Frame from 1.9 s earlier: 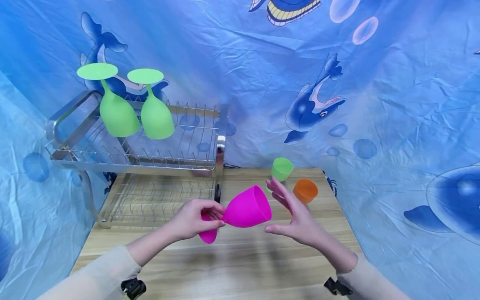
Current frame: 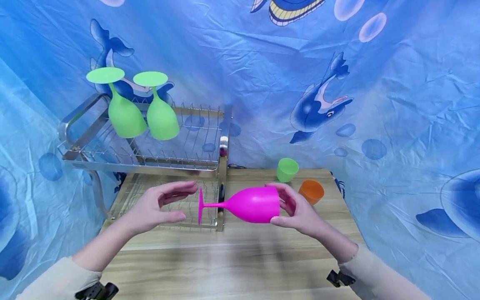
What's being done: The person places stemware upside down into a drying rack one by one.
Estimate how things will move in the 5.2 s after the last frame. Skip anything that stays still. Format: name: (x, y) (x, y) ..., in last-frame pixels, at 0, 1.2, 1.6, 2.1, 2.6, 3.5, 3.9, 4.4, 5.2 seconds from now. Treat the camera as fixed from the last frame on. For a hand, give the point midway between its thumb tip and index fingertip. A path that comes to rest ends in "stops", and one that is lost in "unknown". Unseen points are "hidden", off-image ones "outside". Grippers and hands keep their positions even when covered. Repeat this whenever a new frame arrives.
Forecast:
magenta plastic goblet: (244, 205) (222, 203) (220, 202) (215, 203) (207, 199) (173, 126) (183, 116) (192, 120) (197, 119)
left hand: (186, 200) (217, 191) (215, 187) (209, 186) (199, 181) (170, 107) (183, 94) (193, 103) (197, 104)
right hand: (264, 203) (238, 211) (232, 211) (226, 212) (235, 210) (224, 141) (219, 138) stops

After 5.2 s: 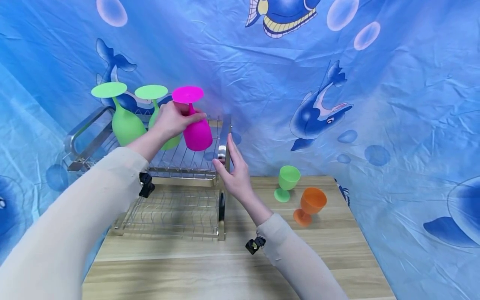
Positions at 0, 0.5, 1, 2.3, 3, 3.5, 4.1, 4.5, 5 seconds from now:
orange plastic goblet: (311, 204) (311, 204) (311, 204) (311, 204) (311, 204) (310, 201) (309, 202) (304, 204) (285, 208)
left hand: (196, 114) (198, 114) (193, 112) (166, 199) (182, 218) (188, 222) (190, 223) (195, 226) (212, 227)
right hand: (216, 146) (216, 147) (216, 147) (312, 183) (315, 196) (314, 197) (313, 199) (309, 199) (291, 202)

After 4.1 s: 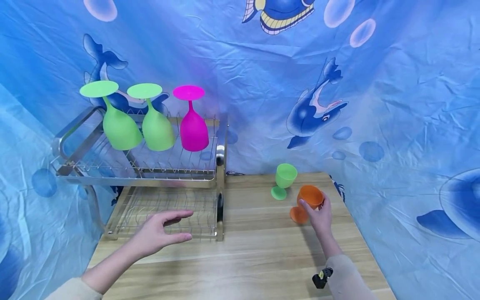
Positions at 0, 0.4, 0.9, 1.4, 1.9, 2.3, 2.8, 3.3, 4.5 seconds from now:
orange plastic goblet: (307, 201) (303, 203) (285, 208) (269, 215) (261, 216) (255, 214) (250, 213) (246, 214) (239, 225)
left hand: (187, 226) (192, 228) (210, 229) (231, 231) (235, 227) (235, 230) (231, 231) (225, 231) (213, 228)
right hand: (310, 197) (306, 197) (290, 201) (274, 208) (267, 208) (263, 206) (261, 207) (262, 205) (253, 219)

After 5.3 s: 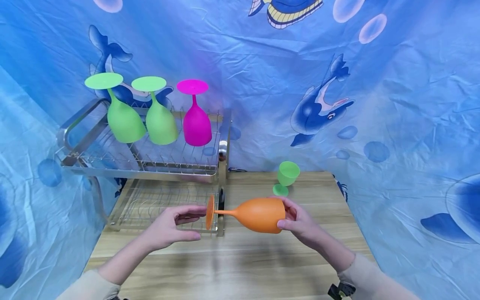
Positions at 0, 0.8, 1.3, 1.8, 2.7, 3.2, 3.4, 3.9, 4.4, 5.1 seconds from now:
orange plastic goblet: (252, 215) (237, 216) (233, 215) (229, 214) (199, 209) (142, 159) (122, 135) (102, 114) (101, 119) (101, 128)
left hand: (199, 222) (224, 206) (224, 202) (222, 198) (192, 189) (133, 136) (112, 111) (90, 87) (90, 100) (93, 113)
right hand: (267, 212) (252, 221) (245, 219) (240, 218) (239, 200) (239, 155) (230, 145) (219, 135) unknown

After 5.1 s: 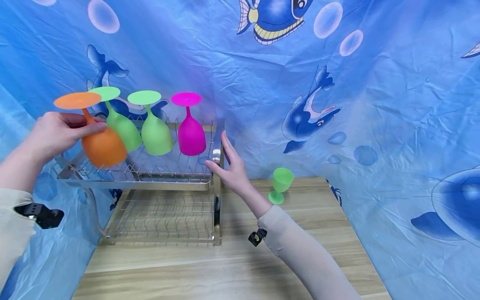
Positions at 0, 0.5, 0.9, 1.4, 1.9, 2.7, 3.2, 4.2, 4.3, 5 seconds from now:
left hand: (92, 126) (95, 132) (93, 132) (77, 135) (75, 159) (172, 214) (201, 229) (206, 232) stops

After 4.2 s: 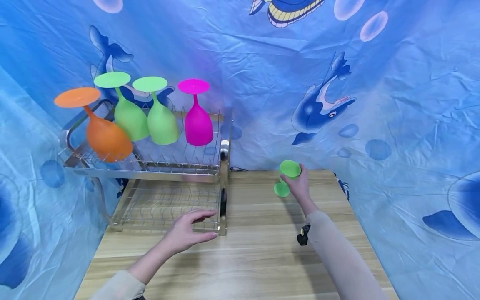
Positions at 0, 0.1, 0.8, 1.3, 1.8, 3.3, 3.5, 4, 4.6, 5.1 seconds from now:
green plastic goblet: (288, 174) (289, 174) (286, 184) (277, 197) (269, 202) (238, 216) (237, 217) (238, 220) (252, 219) (256, 206)
left hand: (212, 225) (213, 226) (215, 228) (232, 221) (246, 219) (212, 228) (211, 230) (214, 229) (205, 201) (213, 213)
right hand: (289, 170) (289, 171) (293, 177) (286, 189) (281, 194) (256, 207) (250, 212) (250, 214) (267, 207) (270, 199)

